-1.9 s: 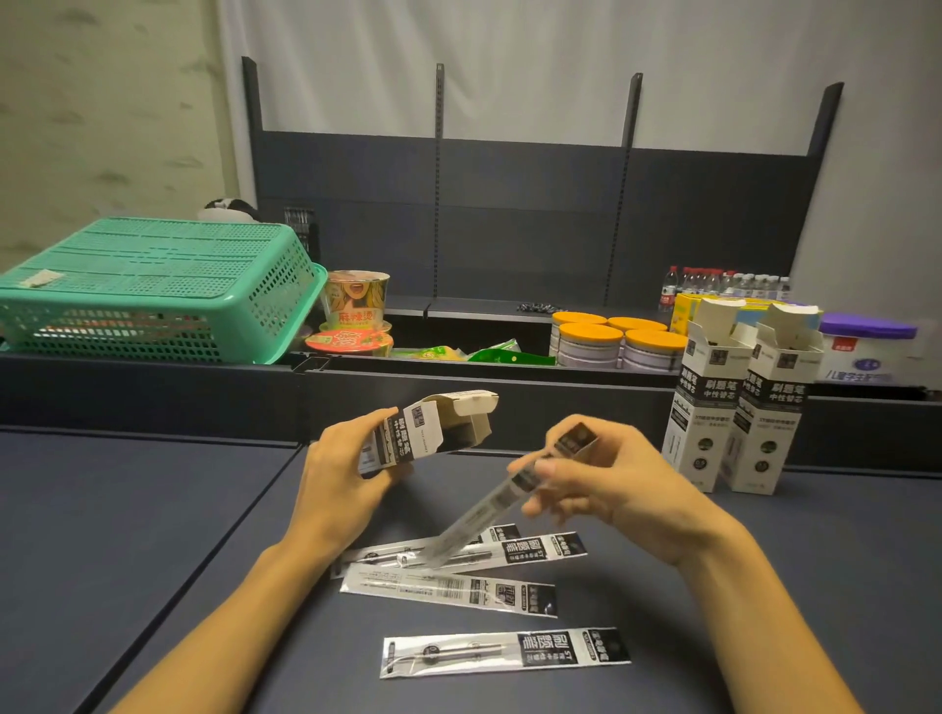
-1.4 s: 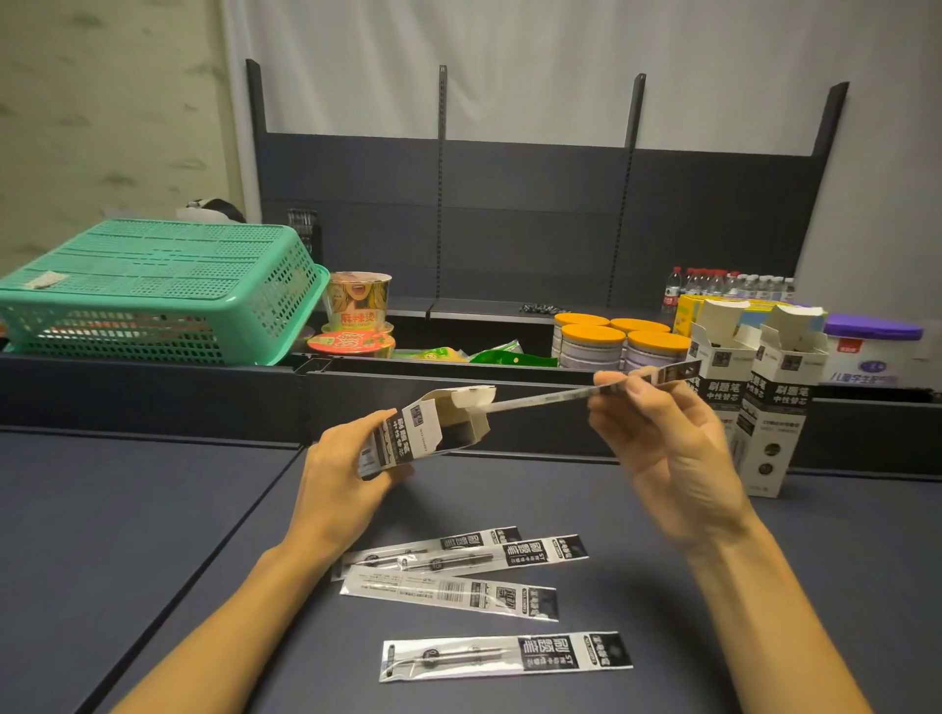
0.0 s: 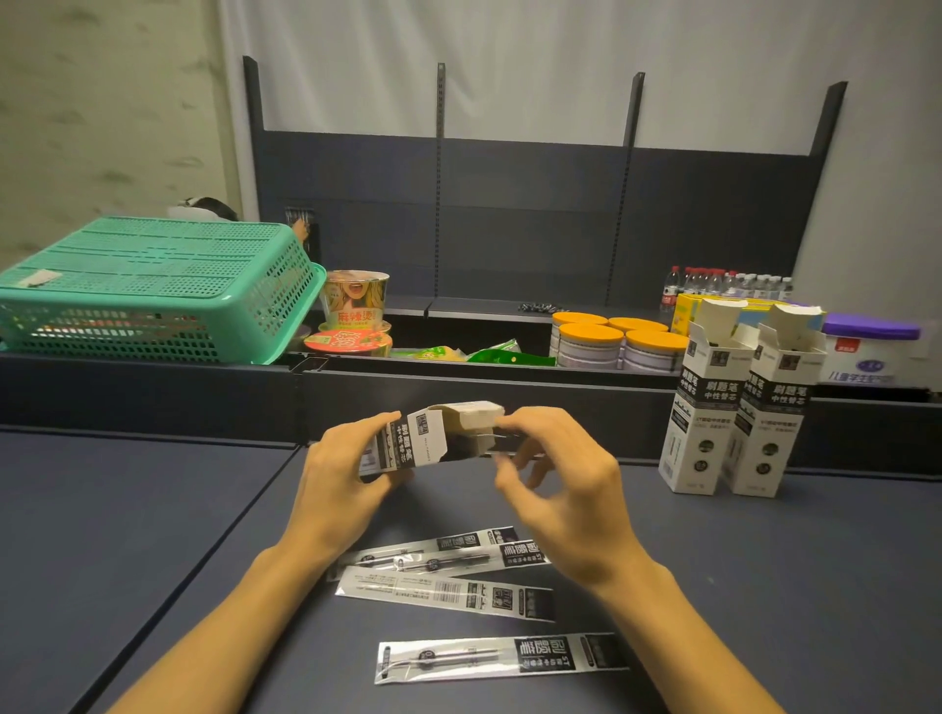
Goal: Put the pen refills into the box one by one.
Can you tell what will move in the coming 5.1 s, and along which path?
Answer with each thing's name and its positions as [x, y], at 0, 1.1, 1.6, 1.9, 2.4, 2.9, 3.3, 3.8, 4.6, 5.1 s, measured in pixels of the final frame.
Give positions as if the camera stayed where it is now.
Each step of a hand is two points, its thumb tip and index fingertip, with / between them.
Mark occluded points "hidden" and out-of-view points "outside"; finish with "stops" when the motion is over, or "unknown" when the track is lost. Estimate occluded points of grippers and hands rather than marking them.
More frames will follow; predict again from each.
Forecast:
white and black pen refill box: [425, 440] [434, 451] [433, 447] [436, 457] [442, 463] [438, 457] [441, 461] [431, 442] stops
pen refill in plastic sleeve: [445, 593] [445, 593] [445, 593] [445, 593] [445, 593] [445, 593] [445, 593] [445, 593] [444, 594] [453, 527]
left hand: [406, 473]/[394, 412] [413, 483]/[411, 419] [413, 481]/[407, 417] [412, 485]/[413, 421] [418, 488]/[418, 424] [416, 486]/[415, 420] [416, 486]/[416, 421] [407, 475]/[398, 413] stops
right hand: [495, 458]/[495, 423] [489, 464]/[480, 437] [494, 459]/[484, 442] [483, 472]/[472, 452] [477, 477]/[461, 444] [481, 475]/[469, 445] [469, 480]/[452, 444] [472, 481]/[461, 443] [505, 610]/[520, 583] [496, 506]/[509, 503]

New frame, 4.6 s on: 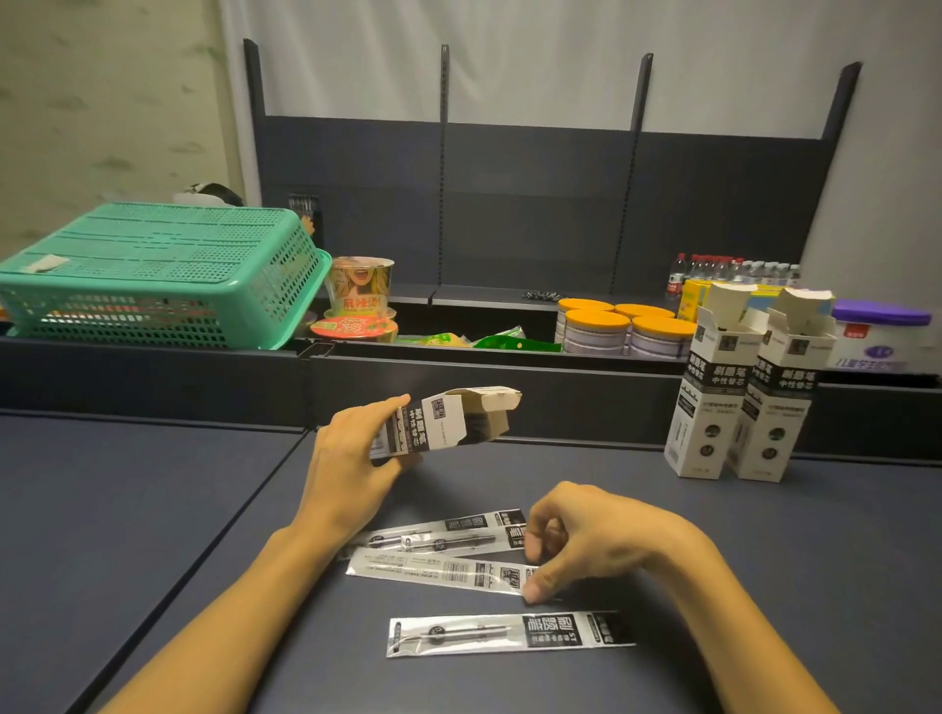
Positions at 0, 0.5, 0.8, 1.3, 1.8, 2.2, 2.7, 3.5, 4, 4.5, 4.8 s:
white and black pen refill box: [437, 423] [436, 421] [432, 415] [433, 419] [439, 423] [444, 430] [443, 431] [448, 439] stops
pen refill in plastic sleeve: [453, 573] [463, 507] [528, 448] [582, 366] [523, 401] hidden hidden hidden hidden hidden hidden
left hand: [416, 458]/[403, 397] [414, 457]/[403, 395] [415, 454]/[400, 392] [414, 456]/[401, 395] [416, 458]/[405, 396] [419, 463]/[414, 400] [421, 462]/[414, 400] [426, 466]/[422, 402] stops
right hand: [513, 589]/[527, 562] [505, 488]/[517, 484] [564, 402]/[561, 401] [640, 360]/[626, 349] [543, 407]/[539, 395] [498, 444]/[486, 421] [498, 441]/[488, 418] [485, 448]/[477, 416] [514, 420]/[503, 397] [488, 445]/[481, 414] [485, 444]/[473, 419]

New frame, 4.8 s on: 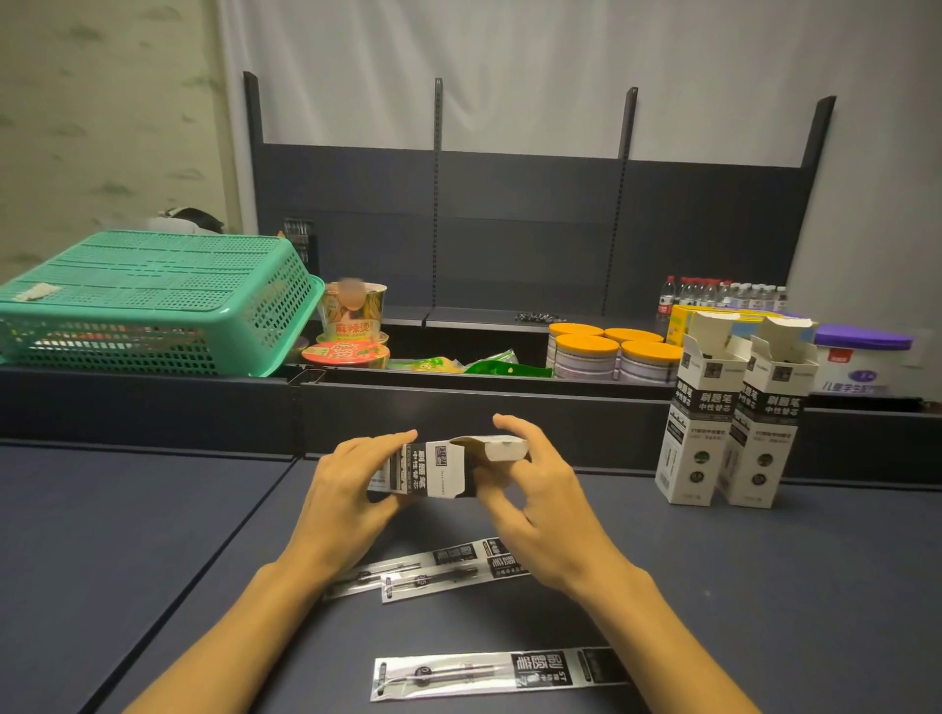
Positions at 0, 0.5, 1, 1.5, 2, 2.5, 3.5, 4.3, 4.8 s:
white and black pen refill box: [439, 467] [422, 447] [420, 445] [419, 442] [417, 443] [418, 443] [433, 458] [433, 461] [430, 453]
pen refill in plastic sleeve: [474, 573] [474, 573] [477, 574] [453, 567] [551, 427] [559, 404] [504, 452] hidden hidden
left hand: [414, 495]/[410, 430] [402, 484]/[388, 422] [404, 483]/[386, 422] [405, 483]/[388, 423] [406, 481]/[389, 422] [406, 483]/[387, 423] [411, 488]/[402, 428] [412, 491]/[407, 430] [409, 488]/[399, 427]
right hand: [473, 475]/[462, 448] [517, 455]/[507, 442] [523, 566]/[527, 530] [510, 549]/[525, 543] [613, 400]/[606, 391] [611, 395]/[602, 384] [497, 458]/[495, 443] [485, 474]/[476, 439] [509, 458]/[499, 448]

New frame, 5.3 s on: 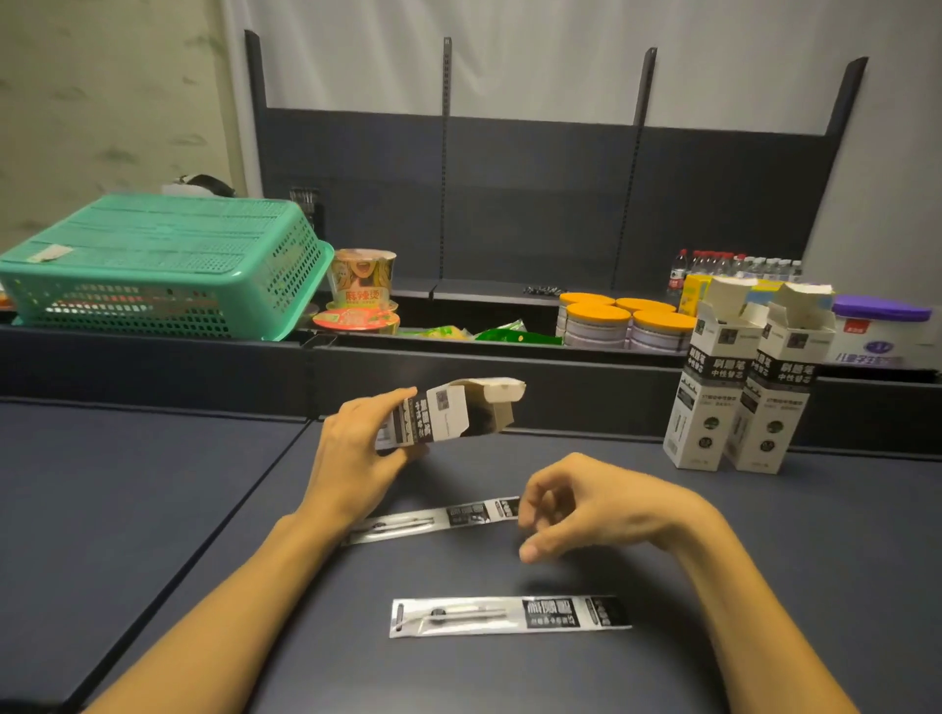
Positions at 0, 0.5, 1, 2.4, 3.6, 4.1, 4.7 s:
white and black pen refill box: [442, 414] [442, 413] [436, 410] [445, 420] [450, 425] [446, 423] [451, 434]
pen refill in plastic sleeve: [509, 615] [499, 603] [518, 470] [528, 405] hidden hidden hidden
right hand: [513, 557]/[521, 534] [539, 614]/[547, 587] [535, 455]/[533, 445] [522, 410]/[515, 391] [496, 423]/[488, 389] [524, 398]/[508, 374] [489, 433]/[471, 410]

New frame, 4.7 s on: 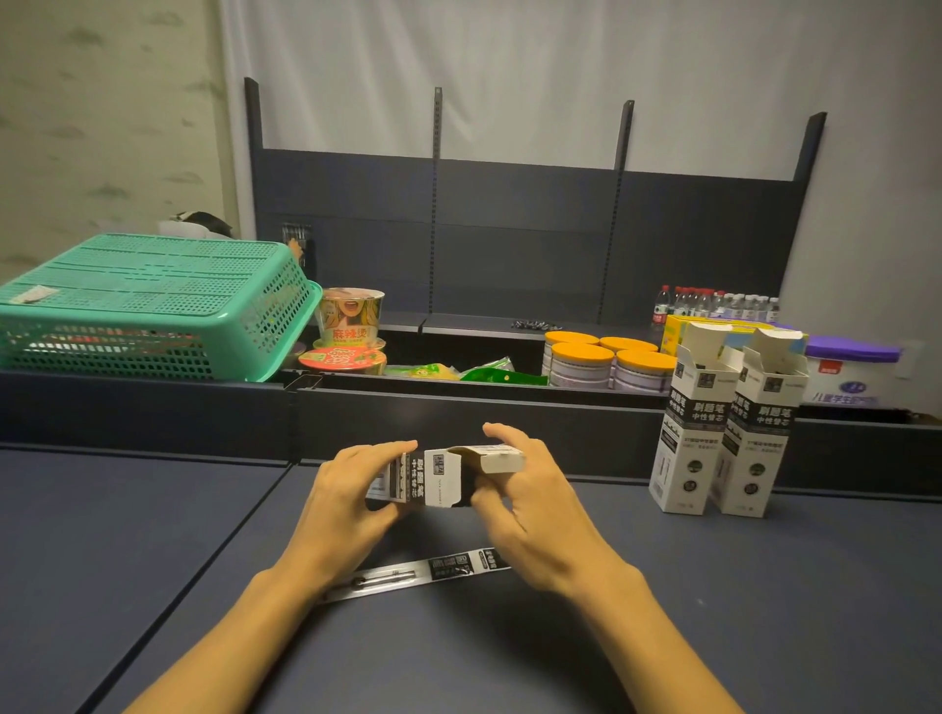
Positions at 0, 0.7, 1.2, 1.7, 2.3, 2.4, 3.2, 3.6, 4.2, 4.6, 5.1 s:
white and black pen refill box: [436, 477] [417, 449] [416, 446] [409, 442] [418, 453] [418, 453] [428, 464] [431, 465] [432, 466] [432, 465] [435, 476]
pen refill in plastic sleeve: [419, 573] [419, 573] [419, 573] [502, 480] [560, 396] [554, 403] [488, 450] hidden hidden hidden hidden
left hand: [414, 504]/[412, 440] [406, 489]/[389, 428] [414, 489]/[390, 427] [404, 487]/[384, 426] [405, 492]/[393, 429] [408, 492]/[394, 430] [412, 497]/[404, 434] [414, 498]/[408, 436] [413, 500]/[408, 437] [413, 500]/[407, 433] [414, 503]/[412, 439]
right hand: [472, 479]/[455, 453] [498, 471]/[492, 458] [473, 560]/[483, 556] [538, 440]/[533, 434] [616, 397]/[599, 382] [602, 399]/[584, 386] [493, 456]/[483, 431] [480, 467]/[467, 450] [481, 466]/[463, 445] stops

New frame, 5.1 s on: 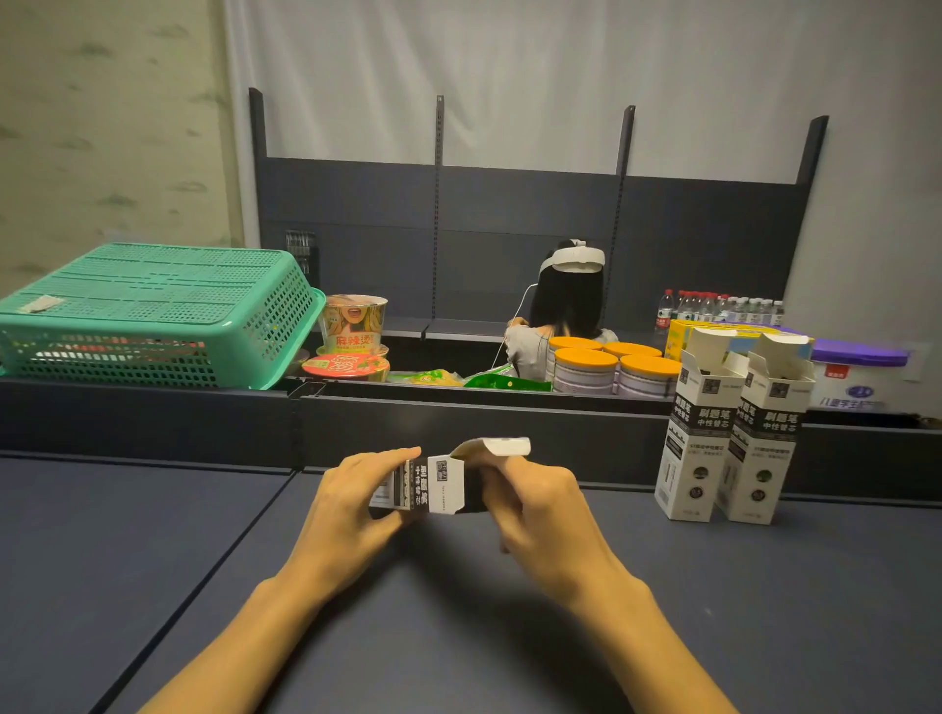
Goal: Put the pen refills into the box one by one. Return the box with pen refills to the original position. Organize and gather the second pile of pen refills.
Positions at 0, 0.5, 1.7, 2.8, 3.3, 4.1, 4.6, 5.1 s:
white and black pen refill box: [439, 484] [442, 486] [432, 443] [609, 437] [611, 439] [611, 439] hidden hidden
left hand: [417, 512]/[415, 447] [422, 510]/[420, 448] [432, 504]/[404, 447] [622, 462]/[590, 435] [605, 487]/[564, 446] [207, 623]/[187, 611] outside outside
right hand: [483, 477]/[461, 454] [480, 488]/[453, 454] [523, 456]/[513, 440] [675, 477]/[671, 458] [686, 488]/[680, 469] [390, 539]/[390, 509] outside outside

